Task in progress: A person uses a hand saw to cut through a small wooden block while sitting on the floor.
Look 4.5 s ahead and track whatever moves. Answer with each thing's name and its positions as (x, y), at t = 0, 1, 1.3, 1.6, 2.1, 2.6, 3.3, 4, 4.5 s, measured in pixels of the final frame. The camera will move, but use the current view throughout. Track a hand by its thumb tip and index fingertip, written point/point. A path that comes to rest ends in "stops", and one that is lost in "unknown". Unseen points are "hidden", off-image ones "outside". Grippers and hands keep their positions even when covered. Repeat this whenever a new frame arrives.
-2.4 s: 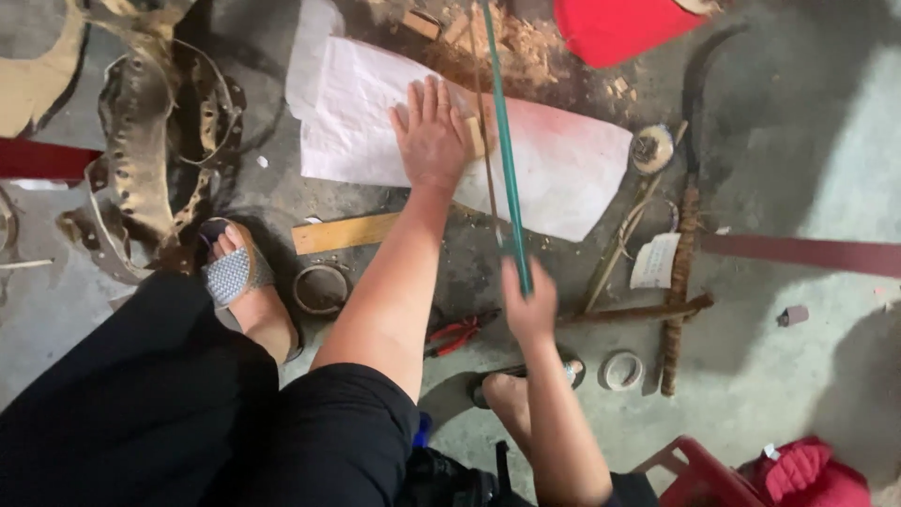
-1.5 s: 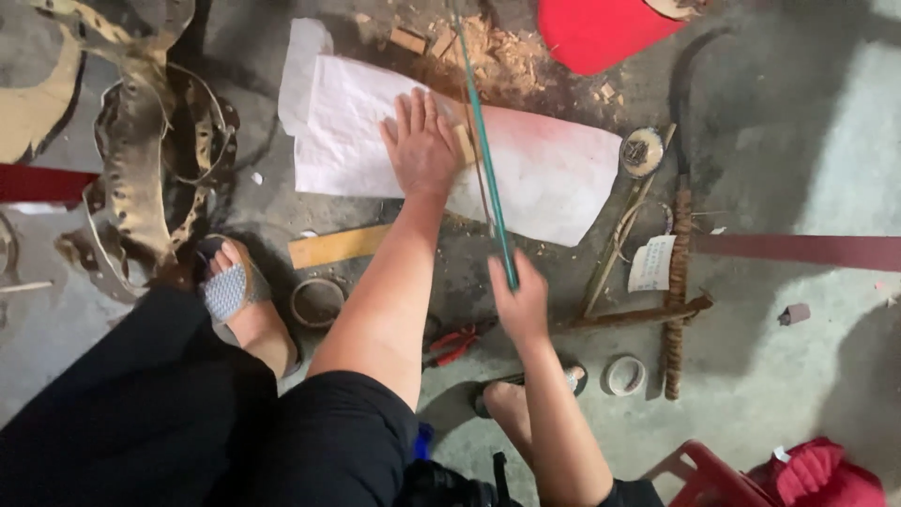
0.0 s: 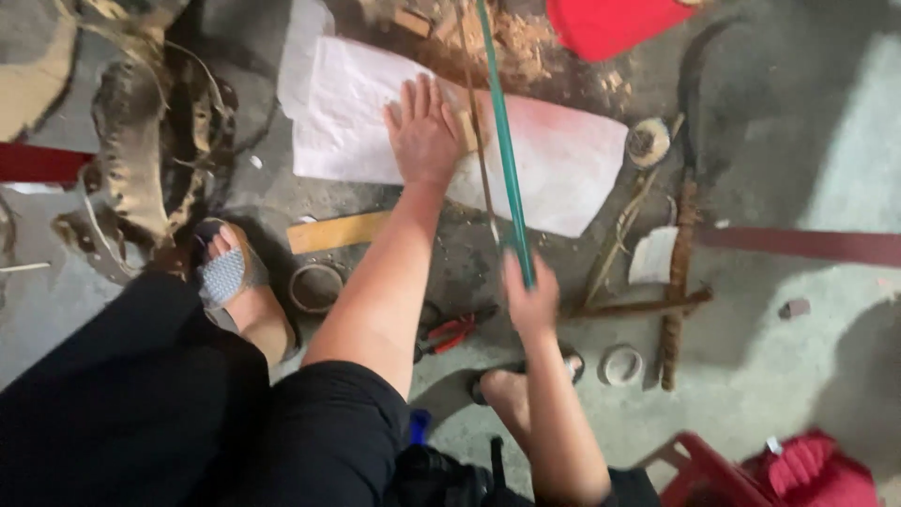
green-framed hacksaw: (504, 141) (507, 181) (484, 95) (503, 180) (495, 155) (482, 102) (494, 154) (500, 169) (494, 153)
right hand: (512, 258)/(511, 278) (514, 323)/(514, 341) (488, 206)/(489, 229) (513, 318)/(516, 338) (505, 282)/(506, 292) (490, 214)/(489, 227) (504, 286)/(508, 309) (510, 306)/(511, 328) (500, 284)/(504, 301)

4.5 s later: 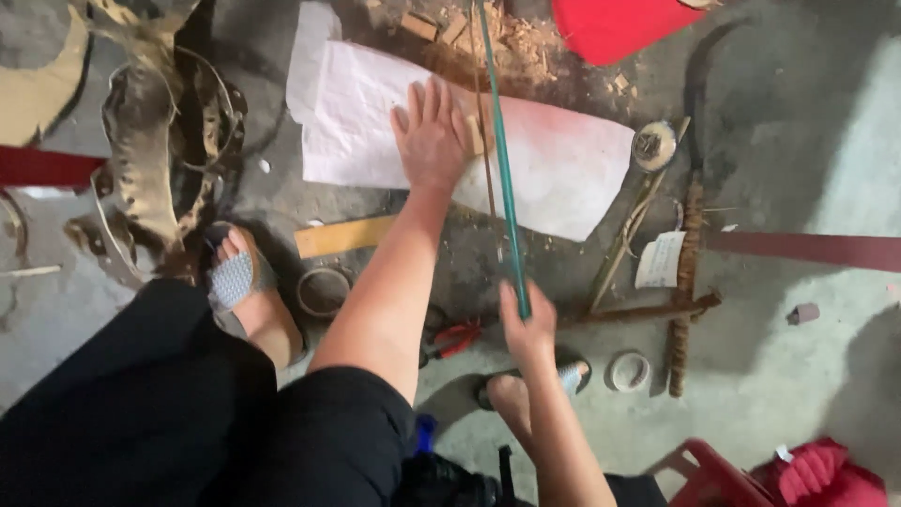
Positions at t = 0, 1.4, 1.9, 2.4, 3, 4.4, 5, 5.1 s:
green-framed hacksaw: (503, 158) (499, 99) (510, 165) (504, 164) (510, 170) (502, 136) (516, 140) (516, 147)
left hand: (460, 111)/(444, 79) (462, 117)/(453, 88) (459, 116)/(451, 85) (460, 115)/(451, 91) (461, 111)/(449, 83) (459, 109)/(448, 88) (473, 151)/(467, 111) (470, 163)/(466, 124)
right hand: (506, 290)/(510, 307) (501, 211)/(495, 212) (512, 305)/(512, 327) (504, 294)/(501, 313) (510, 308)/(511, 332) (501, 239)/(495, 256) (507, 254)/(504, 279) (506, 264)/(502, 289)

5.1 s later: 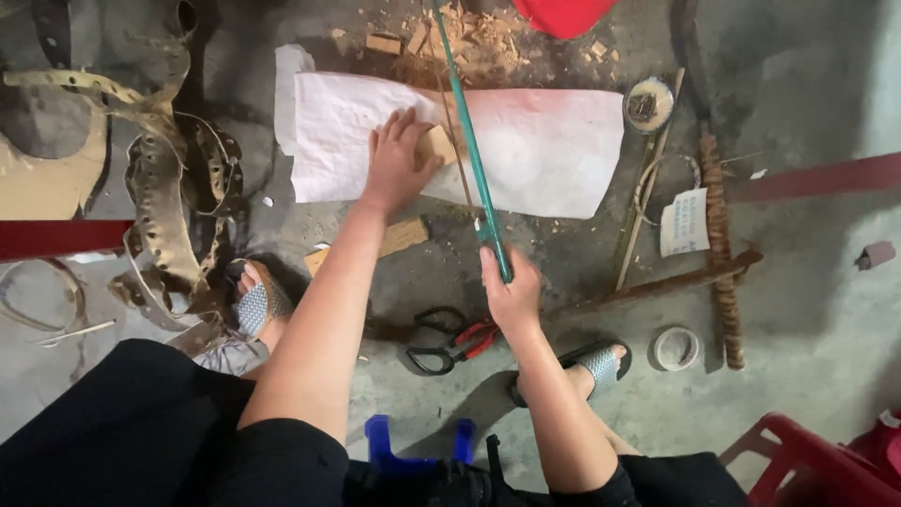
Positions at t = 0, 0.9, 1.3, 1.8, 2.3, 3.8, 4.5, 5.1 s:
green-framed hacksaw: (469, 134) (356, 200) (404, 164) (518, 135) (509, 134) (496, 138) (497, 164) (496, 169)
small wooden block: (434, 148) (419, 199) (431, 174) (432, 150) (441, 140) (420, 148) stops
left hand: (443, 163)/(433, 126) (423, 207)/(416, 194) (425, 191)/(422, 174) (424, 151)/(427, 154) (424, 156)/(430, 157) (429, 152)/(434, 158) (433, 146)/(438, 156) (434, 149)/(441, 155)
right hand: (483, 251)/(486, 277) (466, 362)/(471, 354) (462, 309)/(482, 314) (524, 258)/(517, 280) (514, 250)/(512, 275) (494, 213)/(499, 241) (506, 284)/(512, 307) (515, 300)/(517, 325)

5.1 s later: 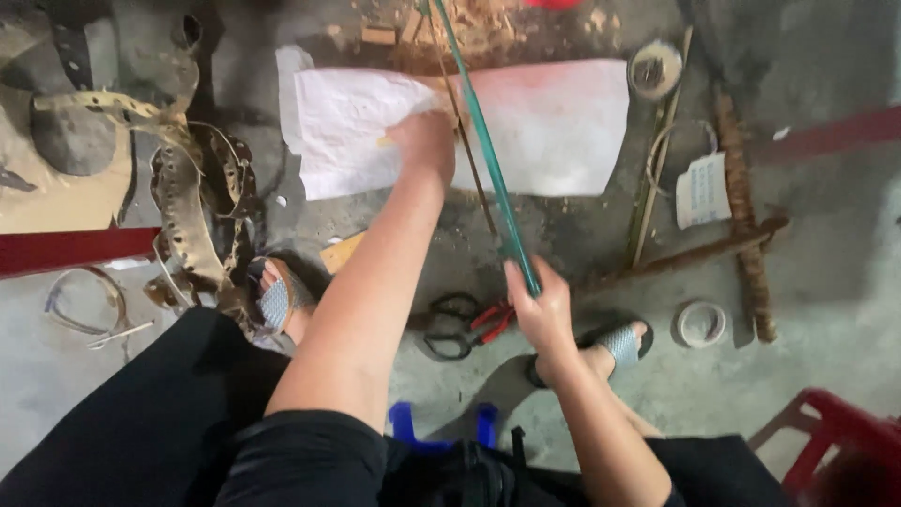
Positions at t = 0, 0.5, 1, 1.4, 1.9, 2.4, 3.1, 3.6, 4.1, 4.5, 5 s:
green-framed hacksaw: (483, 135) (482, 147) (479, 119) (468, 99) (465, 104) (464, 102) (470, 110) (484, 131) (480, 112) (478, 113) (520, 123)
small wooden block: (418, 131) (418, 132) (417, 128) (419, 129) (417, 130) (418, 128) (418, 125) (431, 111) (436, 107) stops
left hand: (430, 126)/(438, 132) (429, 130)/(437, 136) (431, 128)/(439, 135) (430, 129)/(436, 133) (429, 129)/(435, 134) (430, 124)/(437, 131) (431, 119)/(435, 126) (409, 134)/(428, 100) (423, 123)/(432, 108) (422, 122)/(428, 109) (439, 125)/(435, 100)
right hand: (510, 266)/(514, 291) (504, 278)/(508, 299) (498, 249)/(500, 274) (478, 203)/(483, 226) (477, 210)/(477, 236) (475, 209)/(477, 236) (482, 219)/(482, 245) (507, 255)/(509, 281) (489, 225)/(501, 228) (489, 215)/(495, 236) (527, 252)/(527, 275)

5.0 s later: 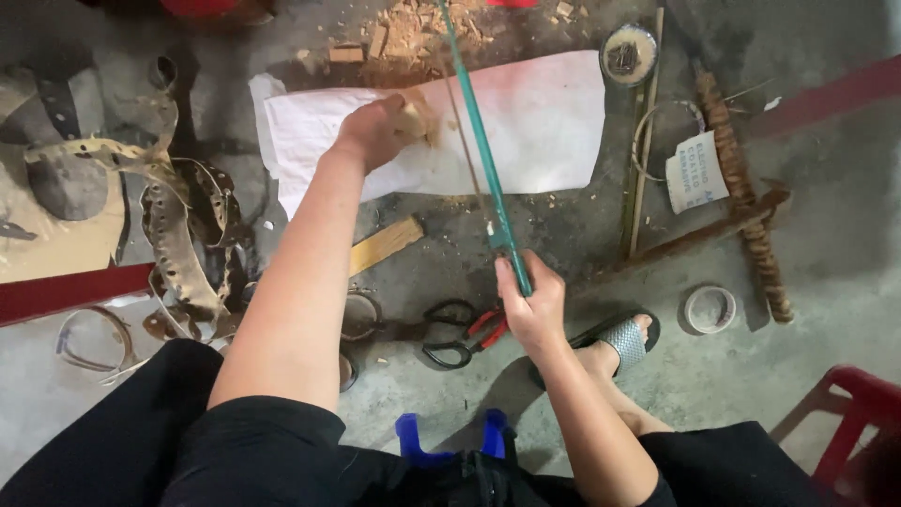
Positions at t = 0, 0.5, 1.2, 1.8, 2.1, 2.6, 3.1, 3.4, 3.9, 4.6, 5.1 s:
green-framed hacksaw: (479, 132) (480, 131) (437, 110) (427, 125) (426, 145) (401, 133) (406, 121) (395, 95) (390, 98) (414, 143) (414, 131)
left hand: (409, 140)/(403, 116) (400, 107)/(406, 108) (392, 108)/(382, 80) (391, 113)/(376, 87) (393, 116)/(378, 94) (392, 122)/(378, 94) (393, 114)/(380, 93) (394, 114)/(380, 92) (393, 115)/(381, 94) (398, 118)/(388, 95) (400, 117)/(389, 94)
right hand: (500, 263)/(503, 286) (501, 259)/(503, 273) (466, 227)/(469, 244) (458, 240)/(467, 255) (460, 274)/(475, 289) (437, 263)/(460, 274) (440, 252)/(455, 251) (423, 204)/(439, 220) (425, 211)/(443, 230) (450, 270)/(468, 284) (443, 261)/(461, 273)

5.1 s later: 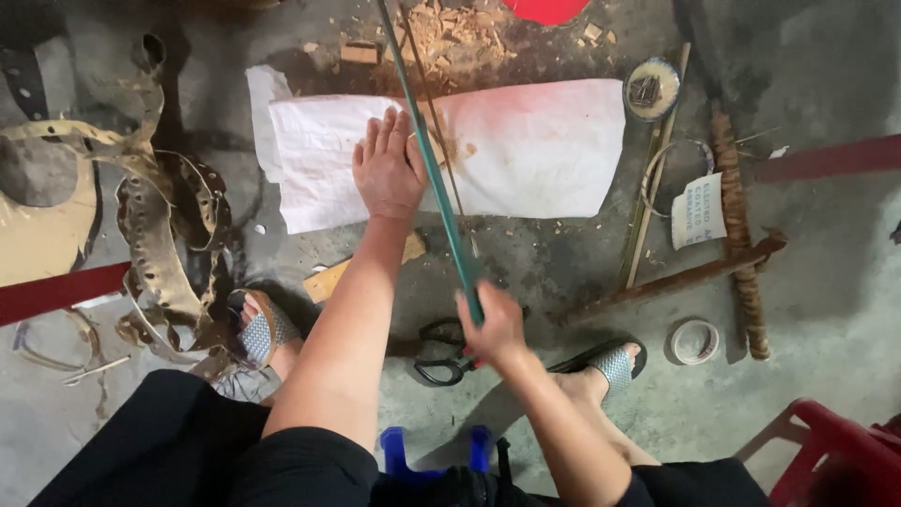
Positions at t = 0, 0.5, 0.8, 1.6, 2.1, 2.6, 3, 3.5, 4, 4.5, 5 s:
green-framed hacksaw: (429, 158) (441, 152) (435, 160) (450, 168) (518, 196) (527, 227) outside outside (527, 455) outside outside
small wooden block: (418, 154) (417, 153) (416, 150) (421, 151) (422, 150) (425, 149) (421, 154) (400, 188) stops
left hand: (415, 138)/(403, 111) (414, 138)/(405, 112) (414, 135)/(404, 109) (415, 137)/(405, 111) (415, 139)/(404, 111) (414, 139)/(409, 117) (420, 156)/(401, 112) (306, 228)/(331, 146) outside outside outside
right hand: (450, 298)/(466, 310) (443, 257)/(458, 276) (445, 287)/(463, 304) (449, 283)/(466, 297) (501, 288)/(501, 303) (512, 308)/(518, 322) (516, 331)/(523, 350) (516, 320)/(530, 322) (554, 302)/(553, 296) (492, 289)/(499, 257) (377, 295)/(367, 255)

